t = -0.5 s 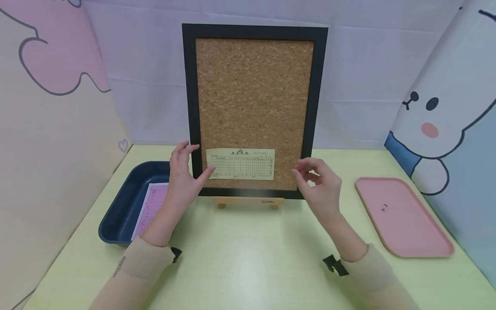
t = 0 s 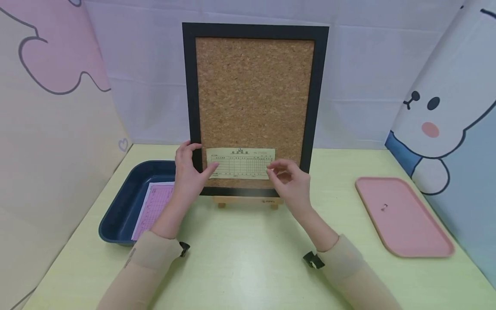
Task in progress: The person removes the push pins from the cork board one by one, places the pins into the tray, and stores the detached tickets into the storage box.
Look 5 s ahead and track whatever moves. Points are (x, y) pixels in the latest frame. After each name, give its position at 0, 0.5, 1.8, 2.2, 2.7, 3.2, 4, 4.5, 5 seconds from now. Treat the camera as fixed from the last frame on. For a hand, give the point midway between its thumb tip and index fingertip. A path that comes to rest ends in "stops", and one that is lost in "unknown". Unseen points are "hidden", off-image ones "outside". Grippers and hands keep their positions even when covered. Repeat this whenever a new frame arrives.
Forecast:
right hand: (268, 169) (249, 158) (241, 151) stops

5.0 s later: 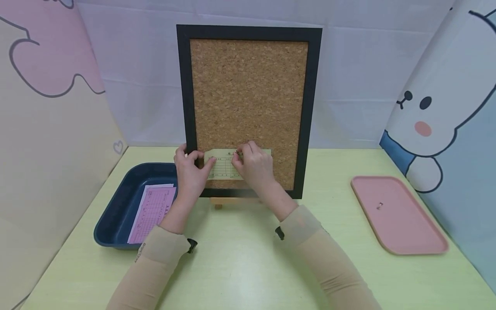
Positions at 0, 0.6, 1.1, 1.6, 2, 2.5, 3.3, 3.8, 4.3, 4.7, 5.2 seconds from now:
pale yellow paper ticket: (237, 164) (237, 164) (234, 167) (228, 169) (223, 170) (218, 171) (197, 175) (173, 182) (154, 183) (147, 187) (143, 194)
small metal push pin: (237, 151) (244, 151) (257, 152) (276, 150) (300, 147) (332, 147) (372, 153) (392, 162) (396, 169) (396, 179) (395, 190)
left hand: (209, 159) (209, 159) (207, 161) (200, 163) (196, 163) (192, 165) (171, 156) (152, 155) (138, 153) (136, 155) (138, 164)
right hand: (237, 152) (246, 152) (259, 151) (280, 150) (303, 147) (334, 147) (375, 155) (395, 163) (399, 172) (398, 182) (394, 192)

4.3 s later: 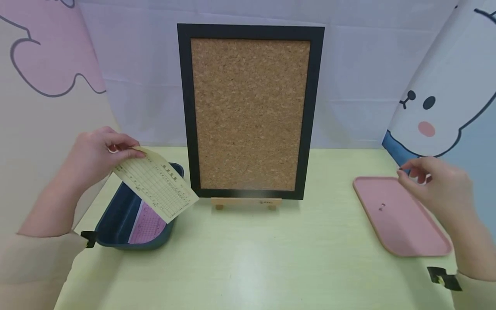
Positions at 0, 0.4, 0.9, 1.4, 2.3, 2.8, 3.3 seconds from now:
pale yellow paper ticket: (155, 183) (147, 187) (144, 194) (142, 205) (153, 210) stops
small metal push pin: (399, 170) (399, 180) (397, 191) (394, 199) (392, 213) stops
left hand: (138, 154) (136, 155) (139, 164) (146, 177) (158, 185) (159, 187) (160, 181)
right hand: (402, 173) (401, 183) (397, 193) (394, 201) (391, 216) stops

